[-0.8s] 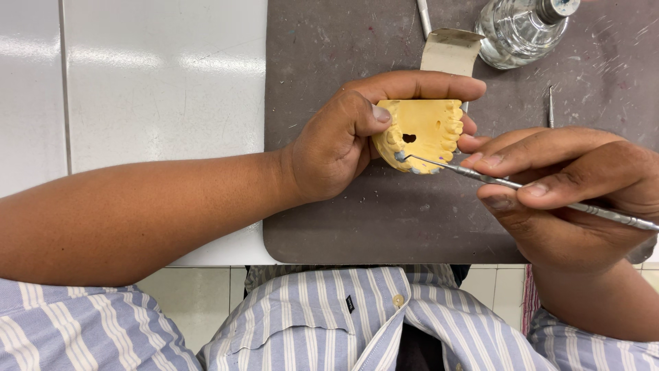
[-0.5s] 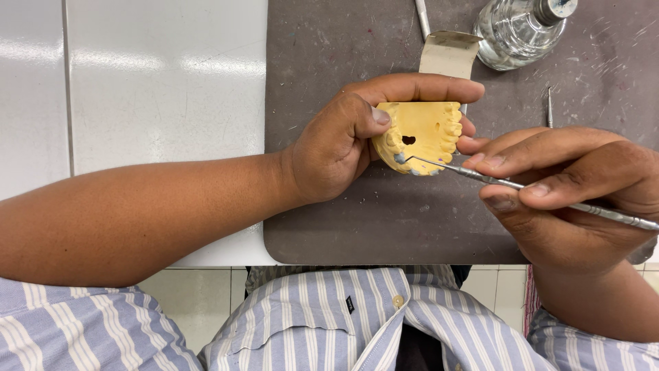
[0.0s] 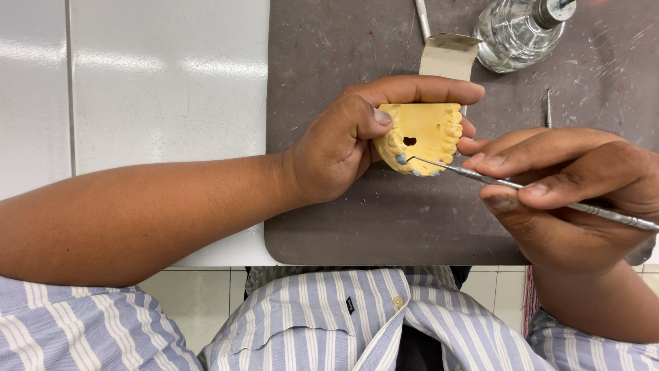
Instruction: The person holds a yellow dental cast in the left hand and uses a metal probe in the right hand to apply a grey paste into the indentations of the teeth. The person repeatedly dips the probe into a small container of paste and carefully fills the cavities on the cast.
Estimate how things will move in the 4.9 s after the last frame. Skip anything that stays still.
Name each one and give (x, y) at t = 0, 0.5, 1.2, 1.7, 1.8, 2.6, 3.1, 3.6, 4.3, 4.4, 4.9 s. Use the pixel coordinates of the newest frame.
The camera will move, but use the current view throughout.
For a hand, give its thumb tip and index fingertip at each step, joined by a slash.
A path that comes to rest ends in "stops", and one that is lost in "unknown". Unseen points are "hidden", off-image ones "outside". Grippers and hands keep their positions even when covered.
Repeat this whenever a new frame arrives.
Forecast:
yellow dental cast: (420, 137) (421, 137) (422, 138) (428, 118) (436, 101) (410, 72) (410, 74) (409, 77) (421, 88) (422, 90) (437, 125)
metal dental probe with bent tip: (530, 191) (532, 186) (532, 186) (598, 149) (632, 119) (547, 111) (554, 116) outside outside outside (567, 179)
left hand: (386, 121)/(465, 98) (385, 117)/(464, 98) (387, 119)/(465, 99) (391, 117)/(449, 67) (394, 111)/(443, 49) (382, 77)/(407, 28) (380, 80)/(409, 30) (377, 87)/(412, 25) (390, 91)/(425, 42) (394, 93)/(429, 43) (405, 128)/(459, 72)
right hand: (490, 188)/(531, 180) (490, 182)/(530, 177) (486, 183)/(530, 178) (576, 161)/(617, 143) (622, 135)/(635, 124) (463, 111)/(489, 115) (477, 119)/(504, 121) (619, 80)/(630, 79) (639, 73)/(642, 57) (641, 74)/(642, 57) (548, 176)/(582, 167)

